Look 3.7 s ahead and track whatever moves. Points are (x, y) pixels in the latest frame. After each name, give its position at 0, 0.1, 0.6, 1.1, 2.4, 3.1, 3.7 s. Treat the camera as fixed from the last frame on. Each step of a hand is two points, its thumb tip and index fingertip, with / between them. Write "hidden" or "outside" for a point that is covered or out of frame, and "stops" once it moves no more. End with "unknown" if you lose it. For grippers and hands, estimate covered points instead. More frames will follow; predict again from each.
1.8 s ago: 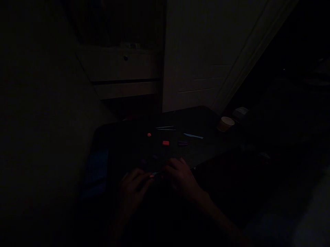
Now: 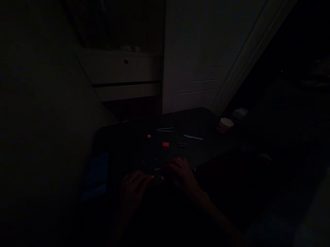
small orange clay piece: (153, 177) (152, 177) (153, 189) (153, 193) (154, 191) (153, 191) hidden
left hand: (147, 178)/(154, 178) (147, 178)/(154, 178) (151, 187)/(151, 192) (146, 197)/(153, 195) (147, 193)/(153, 192) (150, 195)/(154, 191) (153, 192)/(149, 179)
right hand: (169, 170)/(162, 169) (168, 170)/(162, 169) (154, 193)/(149, 188) (156, 192)/(153, 191) (156, 192)/(151, 185) (160, 196)/(153, 192) (156, 204)/(149, 195)

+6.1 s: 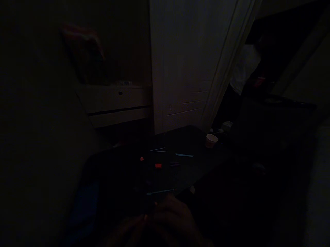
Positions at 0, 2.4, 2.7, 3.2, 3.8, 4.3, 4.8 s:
orange clay block: (158, 165) (158, 165) (158, 165) (158, 165) (158, 165) (159, 165) (167, 192)
small orange clay piece: (146, 218) hidden hidden (197, 143) (195, 153) (192, 161) (177, 191)
right hand: (153, 229)/(146, 221) (198, 147)/(199, 144) (197, 146)/(199, 143) (197, 142)/(195, 140) (196, 154)/(193, 154) (193, 161)/(190, 162) (177, 192)/(177, 189)

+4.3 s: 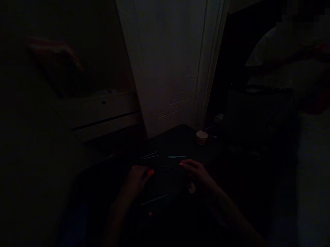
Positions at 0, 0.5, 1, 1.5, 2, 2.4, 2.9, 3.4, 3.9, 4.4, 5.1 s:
orange clay block: (151, 172) (155, 203) (153, 211) (154, 212) (154, 215) (154, 218) (154, 219) (154, 214) (156, 214) (157, 214) (154, 215)
small orange clay piece: (181, 163) (163, 201) hidden hidden hidden (159, 217) (160, 219) (160, 216) (160, 214) stops
left hand: (149, 174)/(151, 172) (151, 205)/(154, 203) (155, 213)/(154, 206) (156, 217)/(156, 206) (156, 219)/(157, 207) (157, 221)/(156, 210) (156, 222)/(157, 209) (153, 218)/(154, 207) (152, 219)/(156, 210) (152, 218)/(156, 209) (152, 219)/(153, 209)
right hand: (181, 164)/(180, 164) (162, 202)/(162, 199) (160, 216)/(156, 212) (161, 214)/(157, 212) (160, 216)/(156, 211) (161, 220)/(155, 215) (163, 222)/(157, 216) (161, 219)/(155, 214) (162, 215)/(159, 213) (161, 215)/(158, 211) (159, 219)/(156, 207)

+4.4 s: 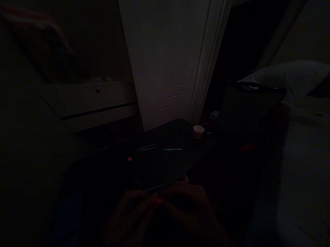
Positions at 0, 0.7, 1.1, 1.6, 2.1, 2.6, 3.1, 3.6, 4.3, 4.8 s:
orange clay block: (155, 201) (152, 202) (152, 203) (152, 204) (151, 204) (152, 206) (153, 209) (152, 208) (152, 207) (133, 200)
left hand: (151, 205)/(155, 197) (152, 206)/(152, 197) (151, 206)/(152, 196) (153, 207)/(153, 196) (152, 208)/(153, 196) (152, 207)/(153, 195) (153, 210)/(155, 198) (152, 211)/(153, 199) (154, 210)/(154, 198) (135, 204)/(137, 195)
right hand: (161, 201)/(159, 197) (159, 204)/(157, 193) (160, 205)/(156, 200) (161, 204)/(156, 199) (160, 208)/(154, 204) (161, 207)/(154, 202) (163, 209)/(157, 205) (163, 211)/(157, 203) (164, 206)/(156, 200) (172, 178)/(167, 177)

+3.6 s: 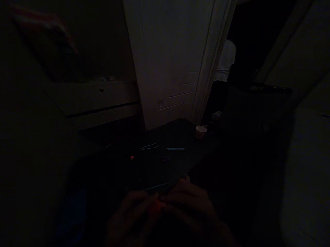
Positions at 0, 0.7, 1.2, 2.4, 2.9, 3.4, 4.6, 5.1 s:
orange clay block: (155, 207) (155, 206) (136, 199) (123, 210) (126, 205) hidden (111, 212) (110, 215)
small orange clay piece: (162, 204) hidden hidden hidden hidden (150, 210) hidden hidden
left hand: (155, 210)/(157, 198) (158, 209)/(157, 197) (138, 202)/(140, 194) (128, 207)/(130, 207) (128, 206)/(126, 203) unknown
right hand: (167, 210)/(160, 202) (167, 206)/(160, 199) (174, 178)/(169, 177) (171, 175)/(170, 178) (166, 179)/(165, 180) (152, 216)/(148, 210) (164, 174)/(164, 178) (163, 178)/(162, 181)

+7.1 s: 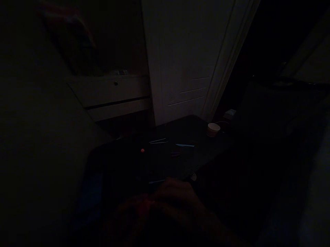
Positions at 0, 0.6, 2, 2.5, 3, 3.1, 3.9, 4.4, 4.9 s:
orange clay block: (144, 206) (146, 205) (147, 211) (147, 212) (147, 214) (147, 214) (149, 214) (151, 217) (149, 214)
small orange clay piece: (152, 203) hidden (155, 207) (155, 209) stops
right hand: (152, 209)/(147, 202) (153, 207)/(147, 199) (156, 220)/(152, 200) (158, 221)/(151, 213) (157, 220)/(153, 205) (158, 218)/(153, 211) (156, 221)/(151, 205) (159, 219)/(150, 219) (159, 215)/(156, 210)

